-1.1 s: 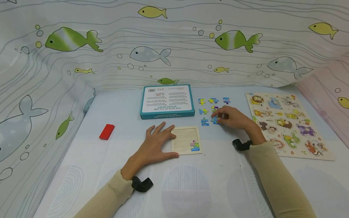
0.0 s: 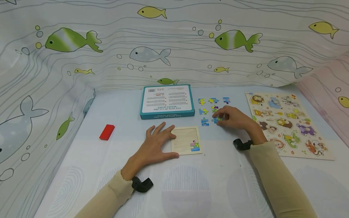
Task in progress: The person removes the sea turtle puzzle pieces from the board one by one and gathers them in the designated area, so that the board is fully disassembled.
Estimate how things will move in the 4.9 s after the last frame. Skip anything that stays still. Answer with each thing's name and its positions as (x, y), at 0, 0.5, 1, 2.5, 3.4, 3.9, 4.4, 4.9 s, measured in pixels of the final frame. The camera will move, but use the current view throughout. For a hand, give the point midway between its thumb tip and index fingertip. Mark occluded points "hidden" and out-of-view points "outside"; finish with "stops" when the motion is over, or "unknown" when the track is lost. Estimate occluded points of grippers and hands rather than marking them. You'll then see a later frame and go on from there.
pink, green and blue corner jigsaw piece: (195, 146) (195, 146) (195, 146) (194, 146) (194, 145) (197, 140) (213, 123) (225, 119)
right hand: (213, 121) (211, 119) (200, 125) (189, 149) (189, 146) (191, 139) (208, 123) (221, 117)

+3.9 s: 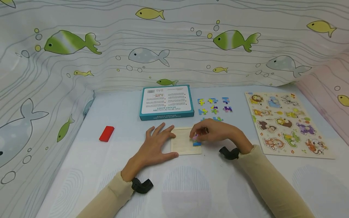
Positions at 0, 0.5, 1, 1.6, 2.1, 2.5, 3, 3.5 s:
pink, green and blue corner jigsaw piece: (196, 140) (213, 124) (225, 119) (230, 119) (230, 119) (230, 119) (231, 120) hidden
right hand: (191, 140) (208, 123) (220, 117) (225, 117) (225, 117) (224, 118) (224, 120) unknown

